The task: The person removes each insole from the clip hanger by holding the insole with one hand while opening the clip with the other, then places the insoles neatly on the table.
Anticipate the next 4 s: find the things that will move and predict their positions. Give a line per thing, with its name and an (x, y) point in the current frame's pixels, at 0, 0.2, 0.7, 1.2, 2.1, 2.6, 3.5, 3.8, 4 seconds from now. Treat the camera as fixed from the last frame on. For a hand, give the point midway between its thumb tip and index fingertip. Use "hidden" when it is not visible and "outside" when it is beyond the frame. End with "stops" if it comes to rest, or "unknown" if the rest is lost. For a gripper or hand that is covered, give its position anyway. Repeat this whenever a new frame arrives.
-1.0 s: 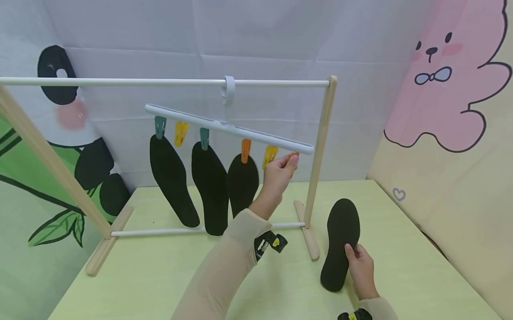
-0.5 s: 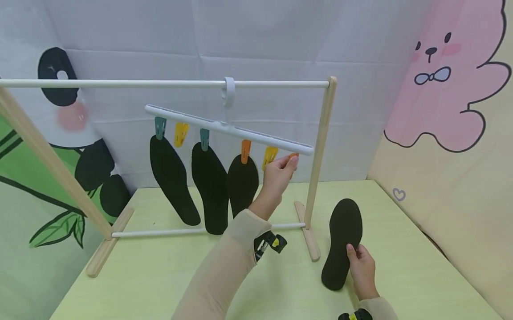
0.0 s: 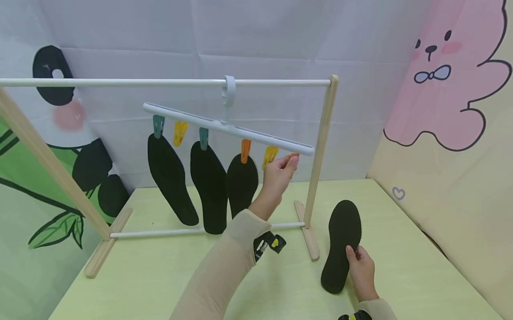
black insole: (341, 245) (341, 246) (340, 248) (338, 249) (339, 252) (341, 255) (343, 259) stops
right hand: (340, 244) (340, 245) (339, 247) (337, 249) (339, 252) (341, 256) (345, 262) stops

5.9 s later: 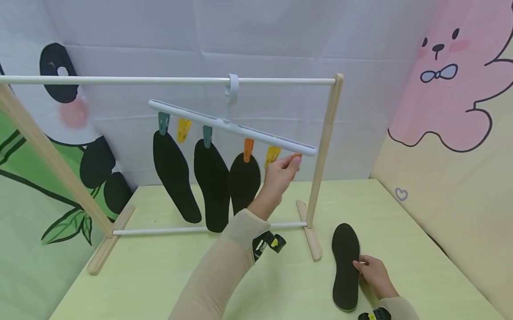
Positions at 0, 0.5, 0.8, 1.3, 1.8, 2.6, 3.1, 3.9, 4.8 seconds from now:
black insole: (244, 185) (244, 185) (244, 185) (244, 185) (244, 185) (244, 185) (244, 185) (274, 214) (274, 214)
white hanger with colored clips: (229, 126) (233, 127) (235, 126) (239, 127) (246, 127) (246, 127) (250, 127) (256, 129) (255, 129)
left hand: (293, 158) (296, 157) (297, 157) (297, 163) (296, 165) (257, 145) (263, 149) (268, 154) (272, 144)
right hand: (346, 261) (346, 259) (347, 259) (348, 255) (347, 252) (314, 240) (303, 231) (273, 231) (274, 234)

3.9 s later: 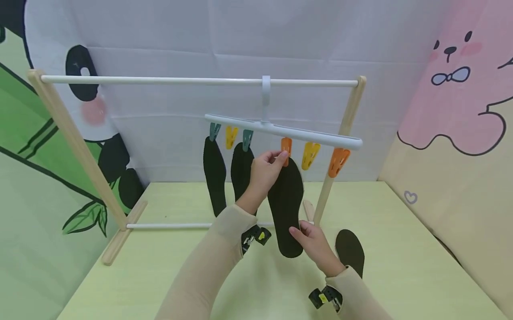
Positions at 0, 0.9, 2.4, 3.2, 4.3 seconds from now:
left hand: (278, 153) (282, 143) stops

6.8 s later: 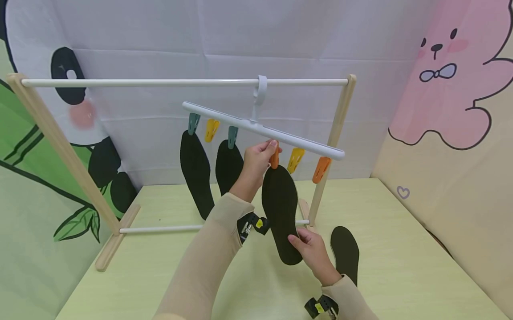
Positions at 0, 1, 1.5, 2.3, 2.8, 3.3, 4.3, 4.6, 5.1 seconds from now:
black insole: (281, 213) (283, 214) (285, 215) (286, 217) (289, 218) (295, 221) (301, 222) (304, 222) (312, 226)
right hand: (280, 235) (281, 237) (283, 237) (283, 239) (286, 240) (291, 241) (297, 243) (299, 243) (307, 246)

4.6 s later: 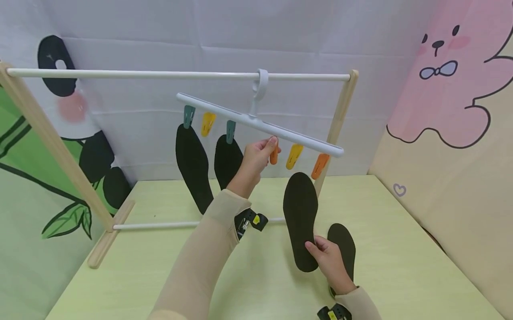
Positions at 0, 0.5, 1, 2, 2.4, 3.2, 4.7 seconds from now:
black insole: (301, 220) (310, 224) (317, 225) (332, 229) (334, 232) (337, 235) (347, 241)
right hand: (296, 241) (304, 244) (311, 245) (326, 249) (329, 251) (332, 253) (342, 258)

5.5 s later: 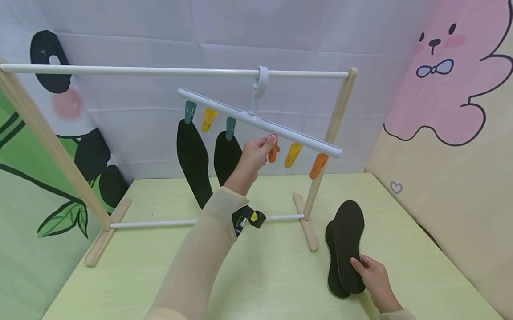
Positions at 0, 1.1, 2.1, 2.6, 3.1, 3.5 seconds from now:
black insole: (350, 245) (353, 253) (351, 256) (352, 259) stops

